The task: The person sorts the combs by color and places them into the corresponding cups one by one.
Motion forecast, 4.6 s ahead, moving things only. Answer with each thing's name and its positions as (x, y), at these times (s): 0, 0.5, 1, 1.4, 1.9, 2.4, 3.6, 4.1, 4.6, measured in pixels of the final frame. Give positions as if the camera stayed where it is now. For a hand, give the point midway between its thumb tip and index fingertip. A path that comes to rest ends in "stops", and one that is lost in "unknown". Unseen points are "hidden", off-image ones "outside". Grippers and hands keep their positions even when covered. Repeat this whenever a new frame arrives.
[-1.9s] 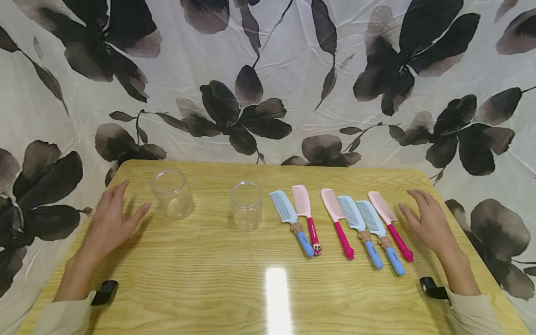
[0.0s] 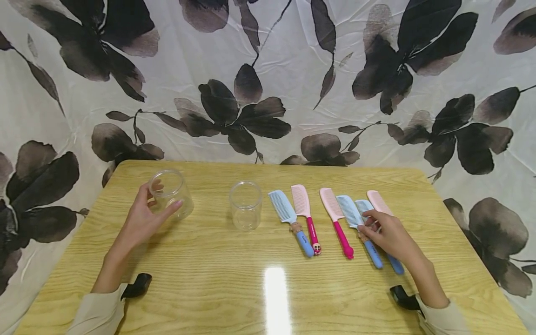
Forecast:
light blue comb: (360, 230) (359, 231) (358, 229) (361, 225) (360, 214) (350, 202) (311, 182) (288, 178) (266, 175)
right hand: (351, 221) (348, 224) (349, 225) (351, 220) (352, 207) (344, 199) (306, 183) (283, 179) (261, 177)

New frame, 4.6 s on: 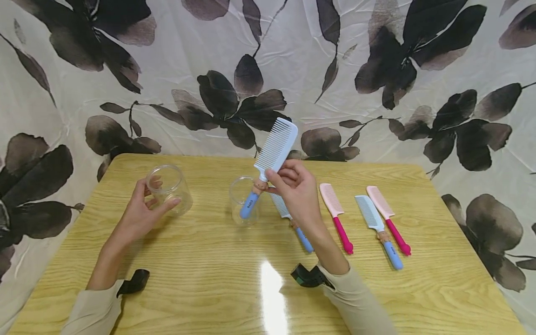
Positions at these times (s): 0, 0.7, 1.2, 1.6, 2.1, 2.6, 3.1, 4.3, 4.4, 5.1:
light blue comb: (267, 169) (236, 162) (223, 151) (209, 144) (186, 150) (174, 161) (170, 166) (156, 184) stops
right hand: (262, 171) (233, 165) (220, 155) (206, 149) (183, 153) (172, 164) (171, 163) (204, 172) (210, 173) (246, 178)

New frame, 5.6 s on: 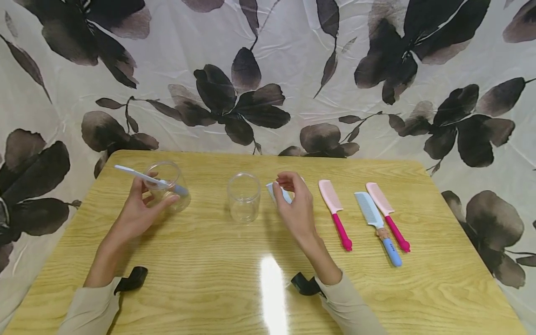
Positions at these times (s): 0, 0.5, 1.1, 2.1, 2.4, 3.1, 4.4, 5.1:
light blue comb: (290, 212) (290, 212) (290, 213) (290, 211) (286, 209) (273, 204) (228, 169) (211, 142)
right hand: (268, 180) (273, 192) (276, 202) (281, 197) (280, 195) (267, 191) (231, 163) (215, 141)

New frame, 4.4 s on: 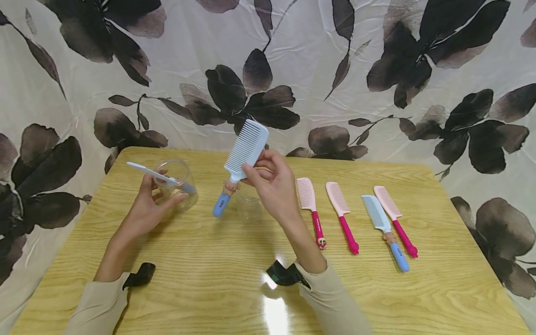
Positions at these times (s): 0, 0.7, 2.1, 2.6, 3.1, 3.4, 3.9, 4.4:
light blue comb: (238, 170) (222, 143) (180, 157) (174, 163) (169, 168) stops
right hand: (240, 164) (225, 141) (180, 151) (168, 159) (161, 163) (171, 158) (185, 164) (204, 171)

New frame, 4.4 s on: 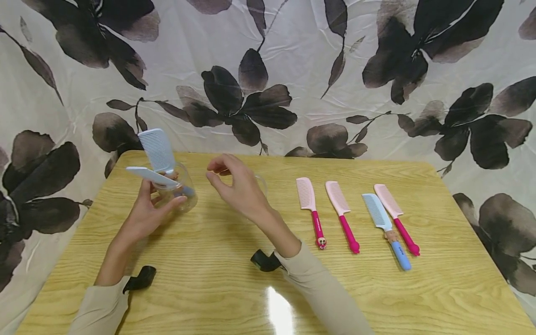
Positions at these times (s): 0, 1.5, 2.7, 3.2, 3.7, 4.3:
right hand: (202, 172) (264, 185) (324, 193) (351, 197) (367, 204) (371, 214)

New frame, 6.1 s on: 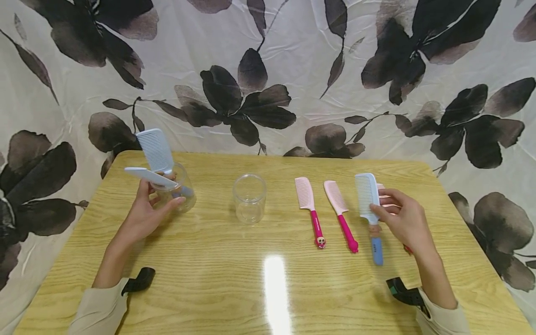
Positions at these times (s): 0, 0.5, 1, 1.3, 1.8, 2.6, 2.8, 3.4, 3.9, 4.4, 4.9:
light blue comb: (372, 218) (355, 214) (336, 208) (322, 206) (302, 202) (269, 191) (260, 188) (233, 176) (213, 167) (195, 161) (183, 154)
right hand: (364, 199) (347, 195) (329, 191) (316, 188) (298, 186) (268, 175) (260, 173) (236, 164) (217, 159) (200, 153) (189, 150)

